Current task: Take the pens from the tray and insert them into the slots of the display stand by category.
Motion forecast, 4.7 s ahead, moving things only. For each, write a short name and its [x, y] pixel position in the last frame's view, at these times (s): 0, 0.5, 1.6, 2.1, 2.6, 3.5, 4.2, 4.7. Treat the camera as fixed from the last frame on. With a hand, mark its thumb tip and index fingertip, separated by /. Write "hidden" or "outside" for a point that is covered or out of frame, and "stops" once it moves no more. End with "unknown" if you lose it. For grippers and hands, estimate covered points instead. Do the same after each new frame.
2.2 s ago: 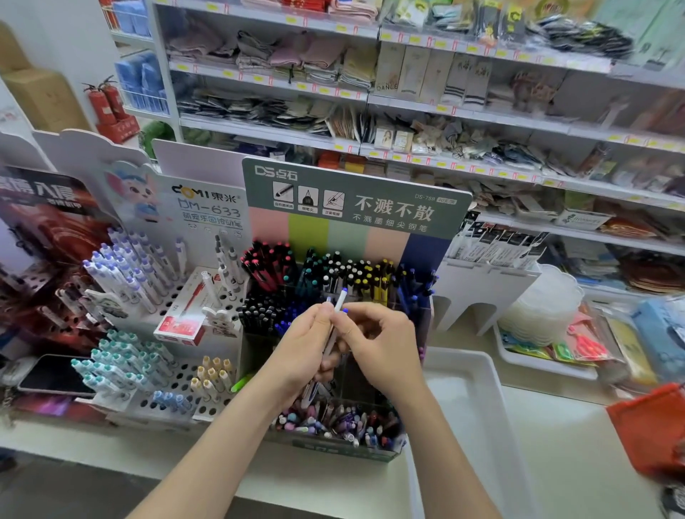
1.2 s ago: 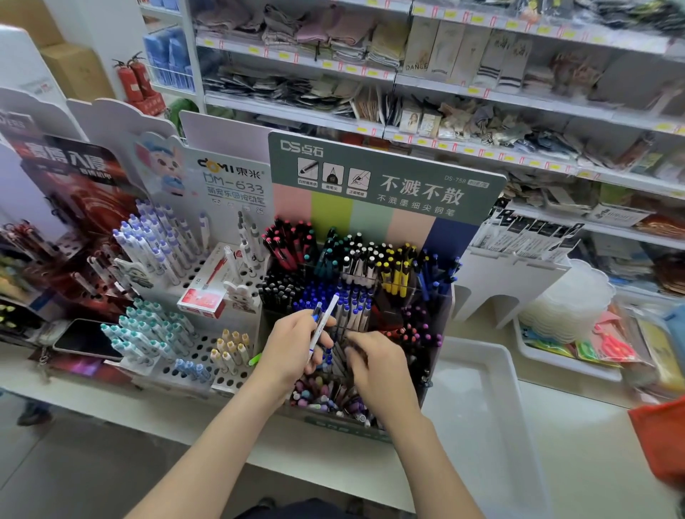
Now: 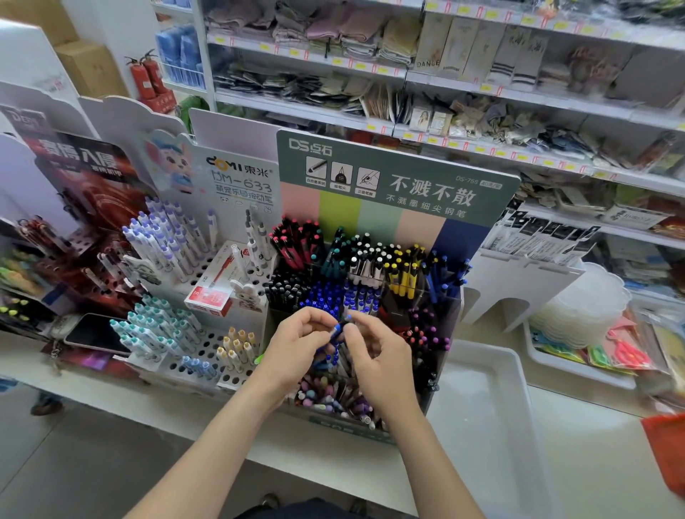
blue gel pen: [338, 331] [445, 281] hidden hidden hidden hidden hidden hidden
left hand: [324, 335]/[335, 327] [384, 293]/[398, 284] [411, 293]/[419, 259] [418, 277]/[425, 245] [414, 276]/[427, 258] [400, 284]/[395, 265] [394, 281]/[393, 264] [404, 351]/[409, 319]
right hand: [351, 327]/[345, 315] [466, 274]/[462, 261] [452, 278]/[459, 254] [429, 281]/[463, 263] [430, 279]/[453, 263] [427, 284]/[445, 252] [449, 289]/[451, 269] [441, 345]/[443, 328]

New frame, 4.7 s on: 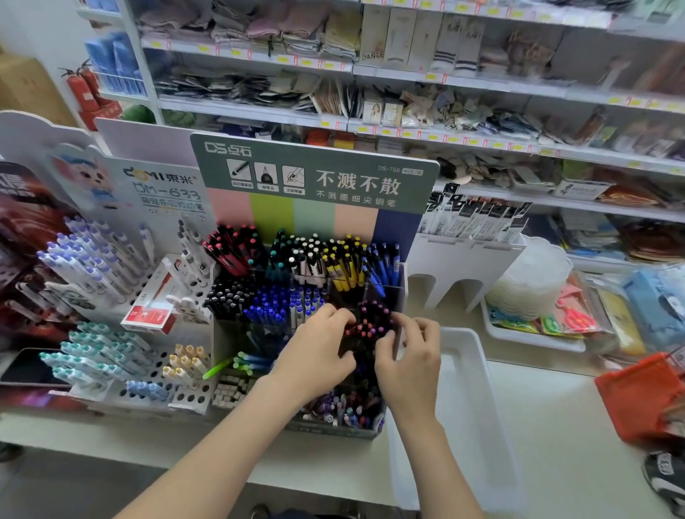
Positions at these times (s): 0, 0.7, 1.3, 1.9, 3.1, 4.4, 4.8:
lime green pen: [217, 368] [217, 368] [217, 368] [217, 368] hidden [221, 350] [217, 346]
left hand: [353, 345]/[358, 313] [341, 320]/[328, 305] [332, 309]/[324, 306] [327, 333]/[321, 300] [255, 357]/[238, 354] [224, 348]/[220, 344] [234, 366]/[229, 356]
right hand: [389, 335]/[391, 317] [377, 323]/[388, 294] [378, 333]/[396, 315] [370, 343]/[388, 311] [290, 358]/[297, 362] [249, 352]/[260, 357] [258, 356]/[257, 355]

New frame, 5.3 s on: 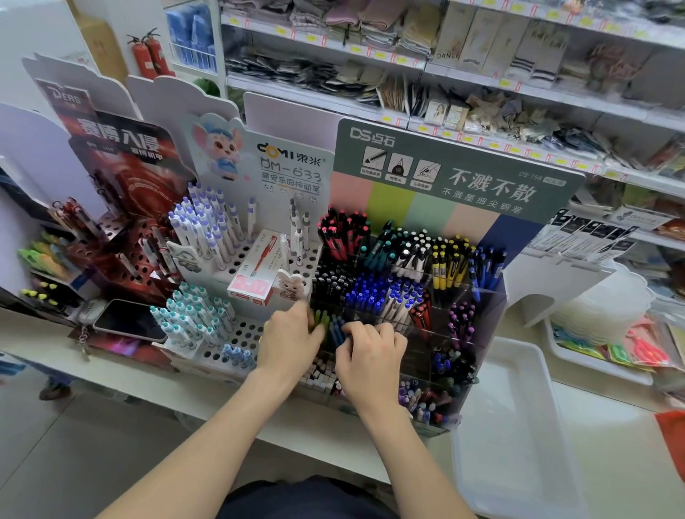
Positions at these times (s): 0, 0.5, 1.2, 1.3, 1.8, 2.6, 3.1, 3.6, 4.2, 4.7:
left hand: [322, 322]/[310, 322] [323, 307]/[315, 300] [348, 297]/[345, 280] [343, 288]/[338, 277] [360, 244]/[356, 237] [352, 225]/[351, 217] [364, 237]/[360, 231] [352, 230]/[337, 214] [355, 225]/[356, 221] [359, 216]/[341, 211]
right hand: [350, 344]/[347, 335] [353, 315]/[354, 300] [372, 305]/[373, 288] [372, 304]/[375, 283] [389, 261]/[392, 252] [367, 248]/[380, 218] [383, 240]/[383, 228] [391, 233]/[395, 224] [408, 243]/[402, 233] [411, 241]/[404, 230]

